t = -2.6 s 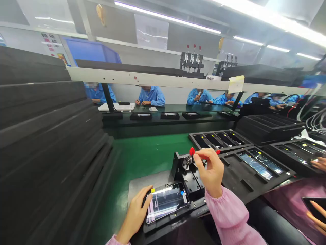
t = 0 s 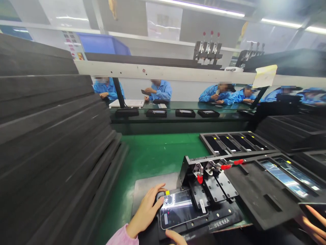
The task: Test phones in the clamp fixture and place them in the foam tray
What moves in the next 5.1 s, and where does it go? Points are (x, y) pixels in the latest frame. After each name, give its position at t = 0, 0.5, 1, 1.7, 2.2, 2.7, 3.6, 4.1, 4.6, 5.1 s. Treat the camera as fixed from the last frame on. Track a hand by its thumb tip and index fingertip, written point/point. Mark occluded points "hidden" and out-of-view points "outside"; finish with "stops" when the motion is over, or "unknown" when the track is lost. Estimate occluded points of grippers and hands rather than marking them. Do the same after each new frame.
left hand: (164, 197)/(165, 185) (164, 198)/(165, 183) (157, 168)/(159, 162) (150, 145)/(150, 145) (152, 149)/(152, 149) (153, 146)/(154, 148) (153, 149)/(154, 148) (152, 148)/(153, 148) (152, 148)/(153, 149) (162, 161)/(160, 161)

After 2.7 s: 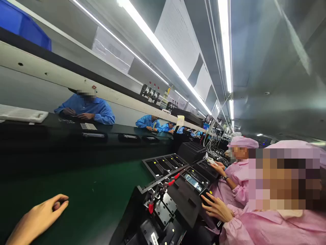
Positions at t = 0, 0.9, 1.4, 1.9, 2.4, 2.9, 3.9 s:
red-tipped clamp lever: (151, 208) (151, 208) (151, 208) (151, 208) (151, 208) (164, 208) (159, 182)
left hand: (65, 198)/(67, 202) (68, 202)/(68, 201) (67, 202)/(68, 202) (68, 201)/(68, 202) (95, 215)/(87, 219) unknown
right hand: (209, 214)/(205, 207) (200, 223)/(193, 216) (206, 218)/(201, 210) unknown

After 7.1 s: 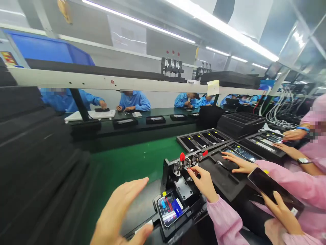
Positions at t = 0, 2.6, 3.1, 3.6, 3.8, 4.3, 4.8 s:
smartphone with yellow sticker: (171, 208) (171, 208) (171, 208) (171, 208) (182, 202) (173, 206) (140, 234)
black sliding phone holder: (173, 212) (173, 212) (173, 212) (173, 212) (182, 205) (174, 211) (141, 238)
right hand: (189, 170)/(189, 173) (200, 164)/(198, 167) unknown

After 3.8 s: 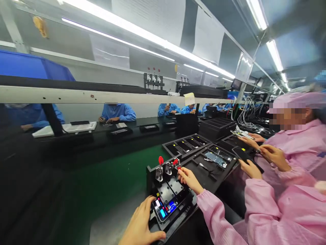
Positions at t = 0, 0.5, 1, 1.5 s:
smartphone with yellow sticker: (165, 207) (156, 214) outside outside
black sliding phone holder: (167, 212) (158, 219) outside outside
left hand: (161, 233)/(155, 198) (150, 243)/(147, 206) unknown
right hand: (179, 169)/(178, 174) (189, 169)/(190, 177) (136, 242)/(134, 221) (145, 220)/(136, 207)

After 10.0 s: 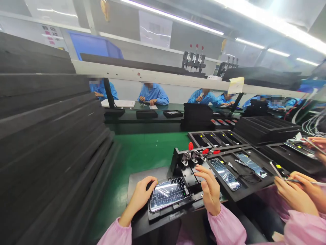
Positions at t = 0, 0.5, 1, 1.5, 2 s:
left hand: (157, 180)/(160, 184) (162, 184)/(164, 189) (162, 191)/(162, 197) (159, 183)/(159, 190) (158, 183)/(158, 191)
right hand: (203, 181)/(195, 176) (201, 170)/(194, 168) (197, 162)/(194, 154) (192, 160)/(193, 146) (180, 188)/(181, 185)

